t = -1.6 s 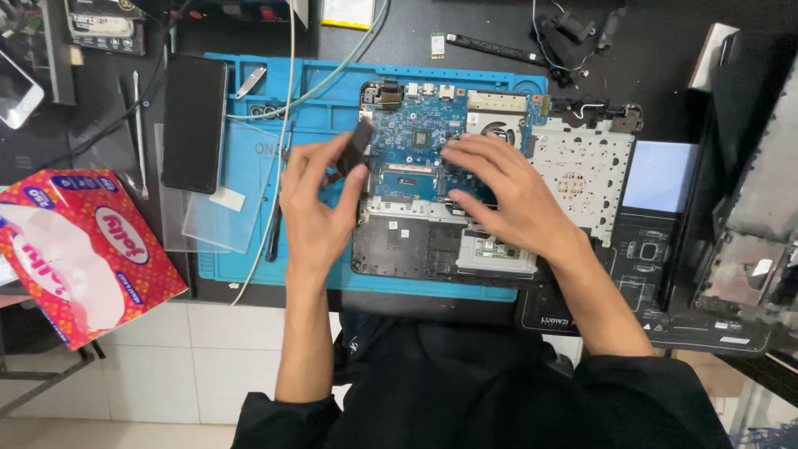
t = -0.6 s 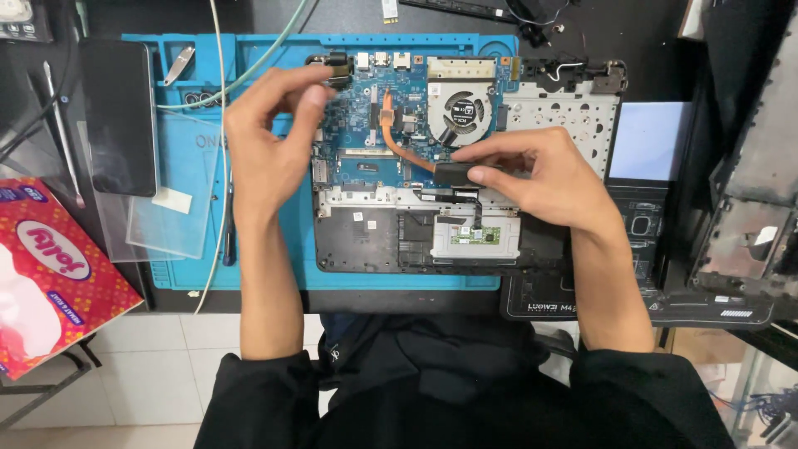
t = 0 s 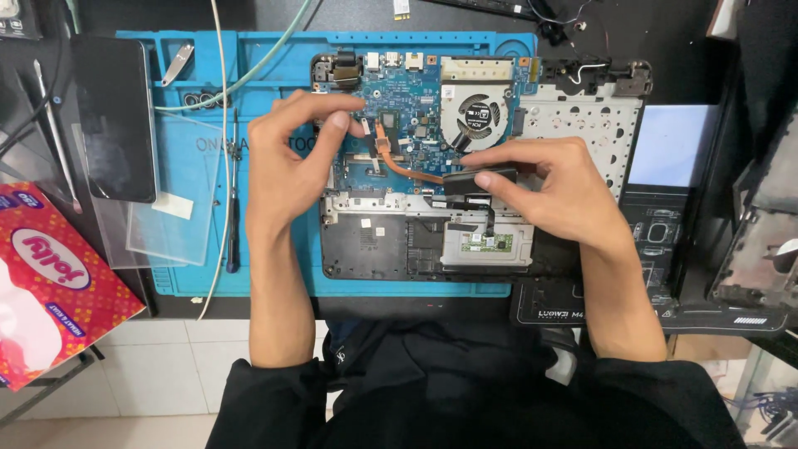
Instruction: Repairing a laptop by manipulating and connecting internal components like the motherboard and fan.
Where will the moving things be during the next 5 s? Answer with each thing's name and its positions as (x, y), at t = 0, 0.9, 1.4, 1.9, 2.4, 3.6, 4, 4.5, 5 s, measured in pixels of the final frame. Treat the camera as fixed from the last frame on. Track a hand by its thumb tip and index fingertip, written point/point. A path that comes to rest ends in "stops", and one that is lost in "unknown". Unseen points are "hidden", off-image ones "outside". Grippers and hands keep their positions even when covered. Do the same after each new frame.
copper heat pipe heatsink: (415, 175) (441, 125) (429, 100) (425, 95) (420, 94) (444, 82) (431, 142) (424, 160) (430, 137)
left hand: (347, 117)/(359, 103) (369, 143)/(363, 128) (366, 135)/(358, 124) (364, 138)/(359, 126) (358, 137)/(350, 126) (340, 106)/(338, 110) (355, 120)/(352, 112) (323, 108)/(336, 102) (361, 114)/(364, 91)
right hand: (482, 180)/(470, 157) (500, 60)/(505, 23) (467, 32)/(480, 11) (455, 30)/outside (453, 28)/outside (500, 148)/(520, 134) (466, 214)/(477, 221) (450, 236)/(464, 244) (449, 218)/(460, 226)

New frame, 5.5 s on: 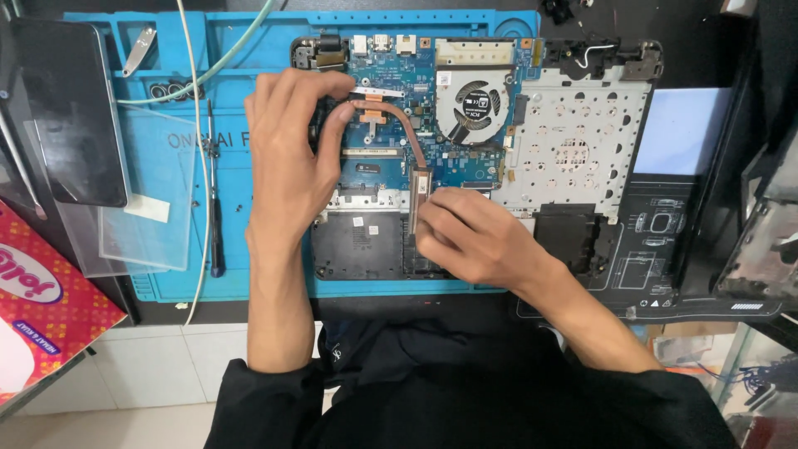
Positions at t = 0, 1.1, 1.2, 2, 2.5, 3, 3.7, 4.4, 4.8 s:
copper heat pipe heatsink: (413, 140) (370, 168) (367, 167) (444, 113) (422, 80) (418, 75) (416, 73) (424, 129) (430, 133)
left hand: (349, 107)/(349, 85) (355, 125)/(355, 100) (353, 122)/(354, 104) (362, 135)/(358, 124) (345, 120)/(340, 117) (346, 124)/(341, 121) (353, 133)/(343, 130) (335, 108)/(331, 106) (337, 111)/(330, 108)
right hand: (428, 227)/(430, 229) (393, 252)/(415, 220) (391, 254)/(413, 221) (501, 58)/(513, 10) outside outside/(476, 17) (431, 7)/outside (472, 191)/(469, 186) (459, 191)/(477, 181)

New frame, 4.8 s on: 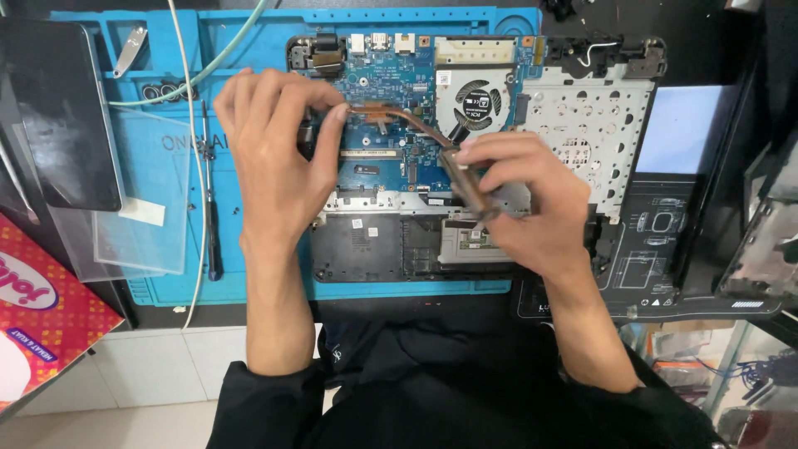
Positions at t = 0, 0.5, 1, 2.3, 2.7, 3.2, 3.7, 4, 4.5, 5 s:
copper heat pipe heatsink: (431, 132) (425, 91) (421, 68) (359, 42) (349, 53) (330, 55) (345, 57) (397, 60) (420, 59) (415, 60)
left hand: (336, 111)/(329, 108) (346, 127)/(331, 129) (271, 96)/(279, 90) (278, 86)/(281, 77) (274, 85)/(275, 75) (270, 84)/(273, 75) (275, 84)/(278, 75) (357, 125)/(347, 81) (385, 141)/(365, 91) (383, 139)/(365, 101)
right hand: (462, 192)/(481, 181) (465, 30)/outside outside outside outside outside outside/(365, 1) (492, 44)/(475, 43) (494, 58)/(495, 43) (510, 67)/(501, 8)

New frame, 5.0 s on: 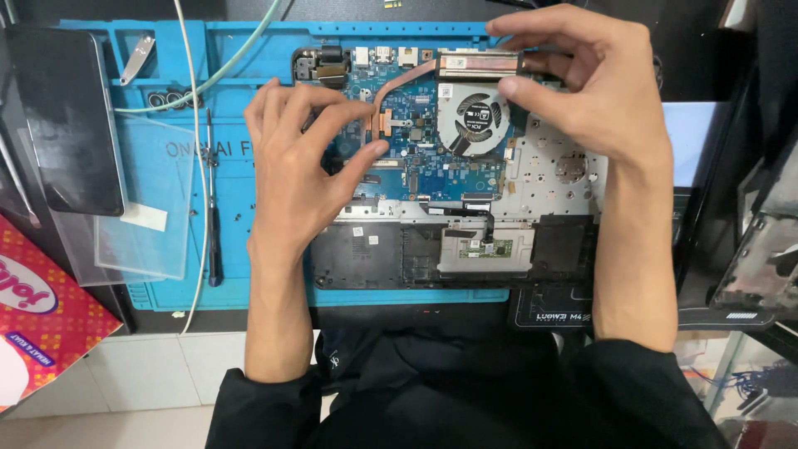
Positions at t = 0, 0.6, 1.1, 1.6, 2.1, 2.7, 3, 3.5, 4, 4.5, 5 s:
left hand: (385, 149)/(368, 112) (373, 145)/(360, 103) (372, 150)/(356, 105) (354, 132)/(349, 106) (348, 128)/(348, 104) (361, 133)/(362, 95) (370, 141)/(364, 96) (371, 132)/(358, 90) (371, 126)/(361, 91) (375, 133)/(362, 102) (376, 133)/(366, 97)
right hand: (510, 82)/(502, 25) (510, 74)/(501, 48) (518, 62)/(506, 43) (512, 69)/(509, 39) (506, 72)/(500, 44) (506, 62)/(505, 35) (503, 65)/(504, 30) (501, 67)/(504, 38) (501, 67)/(506, 42) stops

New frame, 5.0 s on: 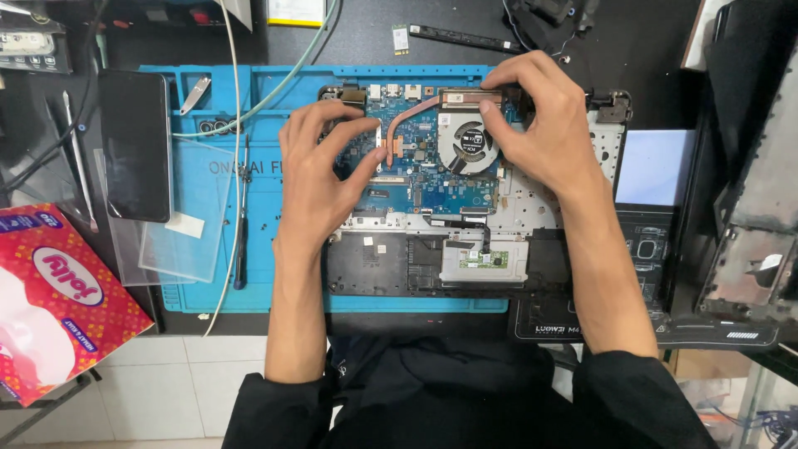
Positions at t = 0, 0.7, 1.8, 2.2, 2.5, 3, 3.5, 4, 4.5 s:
black-handled precision screwdriver: (243, 218) (243, 218) (239, 214) (229, 212) (221, 237) (247, 237) (327, 217) stops
left hand: (383, 156)/(374, 127) (381, 155)/(372, 128) (249, 231)/(234, 229) (223, 240)/(213, 236) (192, 265)/(188, 259) (220, 254)/(219, 249) (292, 231)/(291, 222) (290, 232)/(291, 223) (290, 232)/(291, 215)
right hand: (484, 107)/(493, 82) (423, 147)/(429, 98) (401, 189)/(388, 158) (400, 191)/(384, 157) (401, 192)/(385, 157) (395, 199)/(387, 156) (408, 202)/(404, 183) stops

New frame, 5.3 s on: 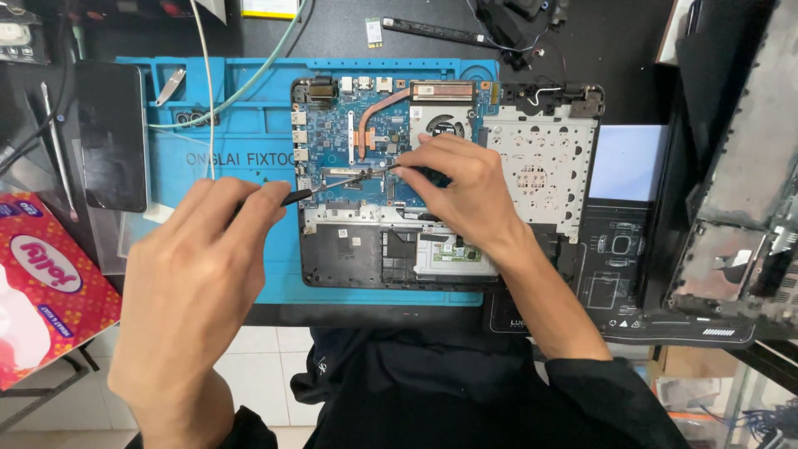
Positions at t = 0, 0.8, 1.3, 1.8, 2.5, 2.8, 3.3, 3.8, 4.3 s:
black-handled precision screwdriver: (318, 190) (330, 166) (333, 165) (373, 145) hidden hidden hidden hidden hidden
left hand: (265, 223)/(280, 191) (296, 191)/(311, 163) (293, 194)/(316, 160) (319, 191)/(328, 159) (340, 171)/(349, 145) (342, 172)/(352, 141) (343, 184)/(357, 154) (335, 178)/(354, 135) (337, 169)/(352, 131)
right hand: (398, 173)/(399, 161) (399, 172)/(396, 144) (400, 171)/(396, 143) (400, 172)/(397, 144) (404, 175)/(399, 143) (404, 173)/(399, 144) stops

